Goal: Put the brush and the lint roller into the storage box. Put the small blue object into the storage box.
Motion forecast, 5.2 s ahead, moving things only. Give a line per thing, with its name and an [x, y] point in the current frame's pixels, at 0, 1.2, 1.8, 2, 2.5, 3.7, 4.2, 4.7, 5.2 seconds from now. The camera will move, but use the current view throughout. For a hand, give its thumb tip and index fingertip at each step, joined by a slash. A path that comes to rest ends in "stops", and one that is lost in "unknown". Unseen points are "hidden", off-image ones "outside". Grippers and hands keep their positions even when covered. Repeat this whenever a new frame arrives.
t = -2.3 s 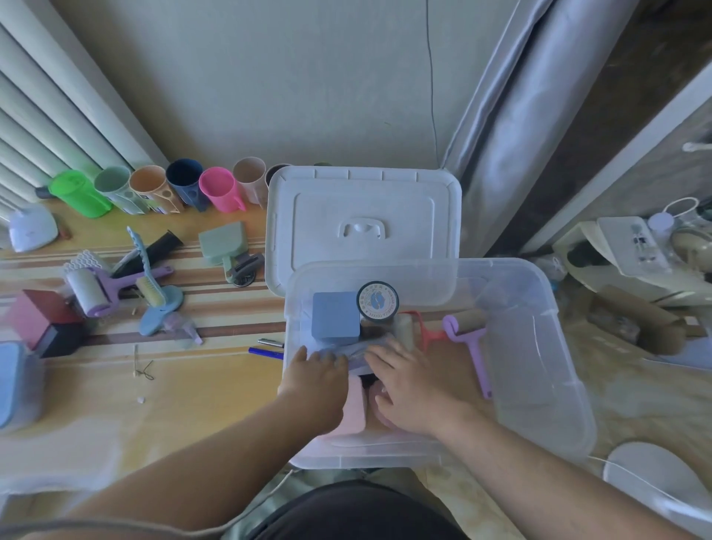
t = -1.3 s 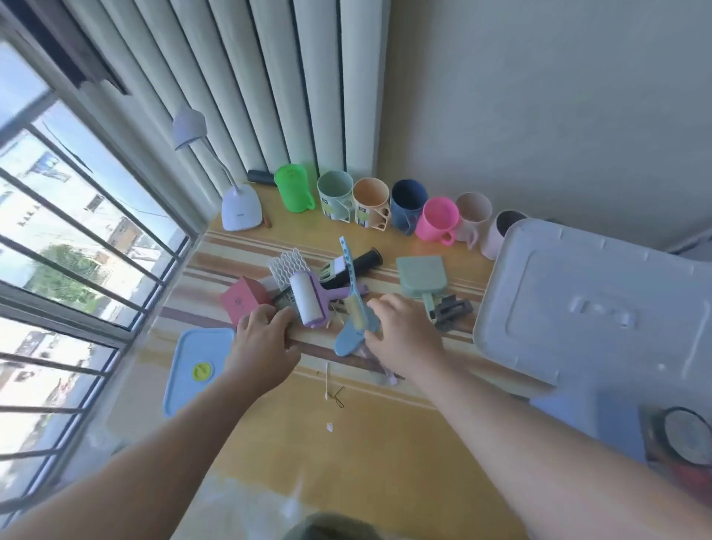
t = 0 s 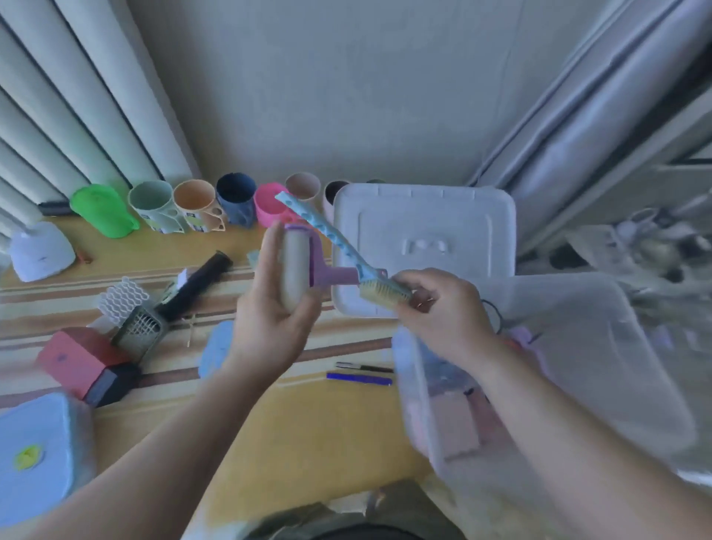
purple lint roller with white roll: [308, 271] [529, 373] [543, 358] [549, 357] [542, 364] stops
light blue long-handled brush: [347, 252] [523, 392] [517, 387] stops
small flat blue rounded object: [217, 347] [217, 347] [217, 347] [217, 347] [217, 347] [217, 347] [231, 344] [281, 322] [487, 351]
small translucent pink cap: [250, 357] [250, 357] [250, 357] [250, 357] [250, 357] [250, 357] [243, 364] [311, 326] [489, 422]
left hand: [316, 291]/[282, 221] [533, 387]/[544, 326] [562, 382]/[534, 344] [532, 403]/[531, 381] [503, 404]/[517, 399] [208, 385]/[206, 336] [232, 375]/[223, 322] [284, 357]/[281, 289] [497, 395]/[509, 313]
right hand: [392, 306]/[387, 289] [568, 416]/[538, 399] [563, 385]/[577, 384] [555, 380]/[562, 386] [564, 374]/[556, 358] [260, 369]/[262, 355] [239, 366]/[247, 354] [306, 337]/[311, 331] [499, 429]/[500, 426]

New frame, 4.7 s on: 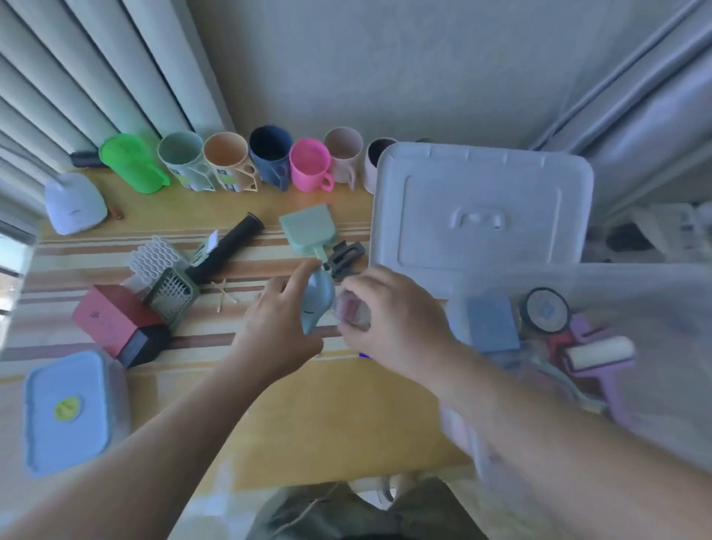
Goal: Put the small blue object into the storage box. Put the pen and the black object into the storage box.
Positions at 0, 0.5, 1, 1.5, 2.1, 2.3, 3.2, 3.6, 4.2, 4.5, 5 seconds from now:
small flat blue rounded object: [317, 299] [571, 360] [567, 398] [609, 405] [601, 424] stops
small translucent pink cap: [352, 308] [545, 430] hidden hidden hidden hidden hidden hidden hidden hidden hidden
small lilac stick: [329, 349] [329, 349] [329, 349] [329, 349] [329, 349] [329, 349] [329, 349] [320, 346] [307, 342] [323, 328] [345, 329]
blue and black pens: [364, 355] [364, 355] [364, 355] [364, 355] [364, 355] [364, 355] [364, 355] [371, 352] [343, 348] [339, 319] [361, 329]
left hand: [318, 338]/[318, 263] [573, 411]/[603, 316] [580, 378]/[574, 366] [611, 397]/[610, 385] [588, 411]/[595, 382] [576, 421]/[581, 384] [330, 384]/[326, 335] [295, 353]/[315, 333] [305, 351]/[299, 342] [321, 339]/[314, 318] [347, 314]/[338, 303]
right hand: [345, 321]/[352, 315] [558, 440]/[558, 436] [511, 431]/[509, 406] [612, 426]/[613, 357] [628, 434]/[586, 407] [619, 445]/[573, 387] [364, 382]/[349, 349] [396, 366]/[380, 338] [341, 351]/[350, 365] [315, 325]/[329, 301] [359, 334]/[359, 340]

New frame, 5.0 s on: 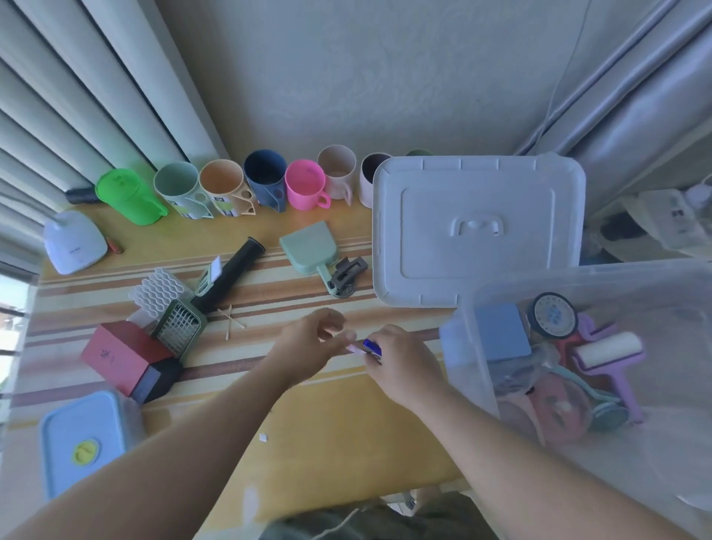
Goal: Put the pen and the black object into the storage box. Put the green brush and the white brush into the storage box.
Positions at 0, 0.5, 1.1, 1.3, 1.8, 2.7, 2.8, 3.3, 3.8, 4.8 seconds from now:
small lilac stick: [355, 349] [383, 335] [592, 384] [600, 444] hidden hidden hidden hidden hidden hidden
blue and black pens: [372, 349] [403, 334] [641, 384] [644, 436] [637, 432] [673, 473] stops
black clip-like object: [349, 274] [358, 284] [490, 332] [588, 381] [573, 400] [584, 404] [607, 415] [666, 428] [645, 424] hidden
left hand: [356, 334]/[345, 323] [354, 289]/[347, 282] [517, 359]/[505, 320] [608, 386]/[591, 369] [575, 409]/[577, 380] [573, 416]/[577, 377] [595, 424]/[595, 378] [637, 436]/[663, 385] [596, 422]/[598, 391] [333, 368]/[331, 341]
right hand: [368, 352]/[369, 359] [398, 338]/[400, 345] [599, 383]/[646, 397] [595, 444]/[637, 441] [605, 430]/[592, 425] [616, 407]/[592, 380] [635, 414]/[613, 378] [670, 436]/[654, 416] [656, 417]/[629, 406] [389, 317]/[373, 295]

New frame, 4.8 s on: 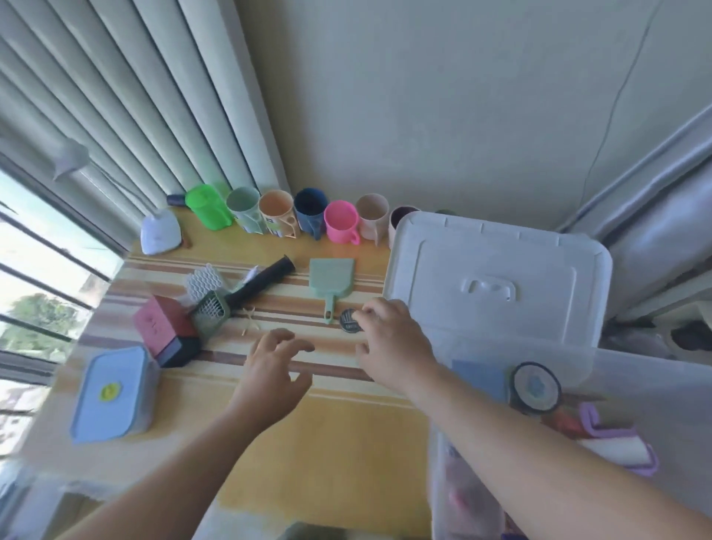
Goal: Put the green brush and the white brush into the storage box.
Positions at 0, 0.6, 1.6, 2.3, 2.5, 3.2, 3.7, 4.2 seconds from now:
small green dustpan: [330, 278] [328, 276] [436, 273] [669, 424] [627, 437] [621, 444] [589, 440] [570, 422]
small green brush with white bristles: [246, 278] [243, 273] [379, 283] [587, 454] [563, 462] [621, 453] [622, 438] [578, 431]
left hand: [306, 373]/[312, 350] [239, 291]/[237, 278] [380, 332]/[368, 324] [526, 471]/[592, 483] [499, 467]/[552, 484] [590, 484]/[627, 434] [574, 504]/[588, 478] [511, 507]/[537, 483]
right hand: [364, 340]/[358, 319] [309, 309]/[330, 303] [454, 339]/[461, 349] outside [692, 510]/outside [634, 496]/[617, 483] [629, 463]/[633, 442] [604, 457]/[599, 423]

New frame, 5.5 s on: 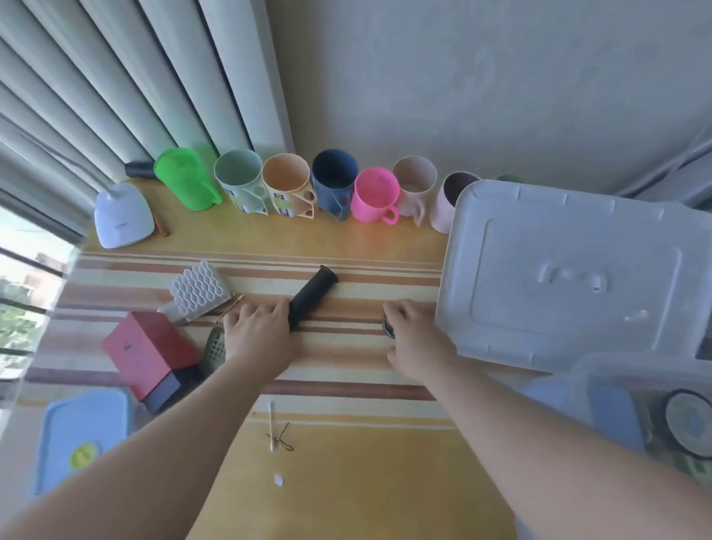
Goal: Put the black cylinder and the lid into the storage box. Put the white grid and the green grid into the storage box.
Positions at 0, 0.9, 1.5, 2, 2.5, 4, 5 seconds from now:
black cylinder: [305, 302] [544, 337] outside outside outside hidden hidden
round black lid-like case: [390, 325] [635, 418] outside outside hidden outside outside
green grid tray: [216, 350] [216, 350] [216, 350] [216, 350] [216, 350] [216, 350] [350, 356]
white honeycomb grid holder: [199, 291] [199, 291] [199, 291] [199, 291] [199, 291] [199, 291] [219, 293]
left hand: [290, 333]/[286, 312] [542, 412]/[539, 352] outside outside outside [332, 456]/[338, 426] [222, 324]/[199, 265]
right hand: [397, 347]/[387, 309] [643, 466]/[669, 377] outside/[699, 534] outside outside [434, 402]/[401, 376] [339, 382]/[356, 322]

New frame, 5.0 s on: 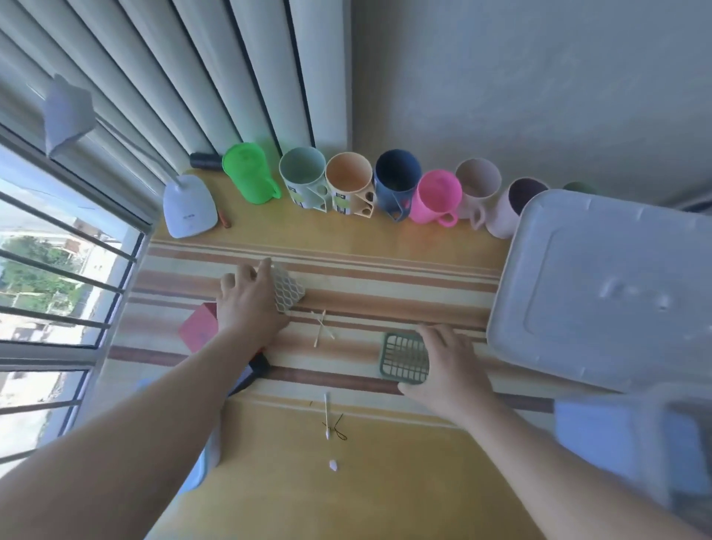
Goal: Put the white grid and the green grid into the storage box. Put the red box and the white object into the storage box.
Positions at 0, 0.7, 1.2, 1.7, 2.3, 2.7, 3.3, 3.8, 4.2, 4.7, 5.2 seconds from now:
green grid tray: [405, 357] outside outside outside outside outside outside outside hidden hidden hidden
white honeycomb grid holder: [283, 288] [593, 442] outside outside outside outside outside outside outside hidden hidden
red box with dark end: [211, 334] [211, 334] [211, 334] [211, 334] [211, 334] [211, 334] [211, 334] [211, 334] [211, 334] [232, 335] [288, 350]
left hand: [286, 319]/[266, 261] [636, 531]/[618, 403] outside outside outside outside outside outside [368, 486]/[351, 425] [207, 386]/[189, 337] [187, 340]/[201, 295]
right hand: [397, 383]/[414, 326] outside outside outside outside outside outside outside [449, 472]/[430, 416] [234, 390]/[240, 331] [293, 386]/[294, 350]

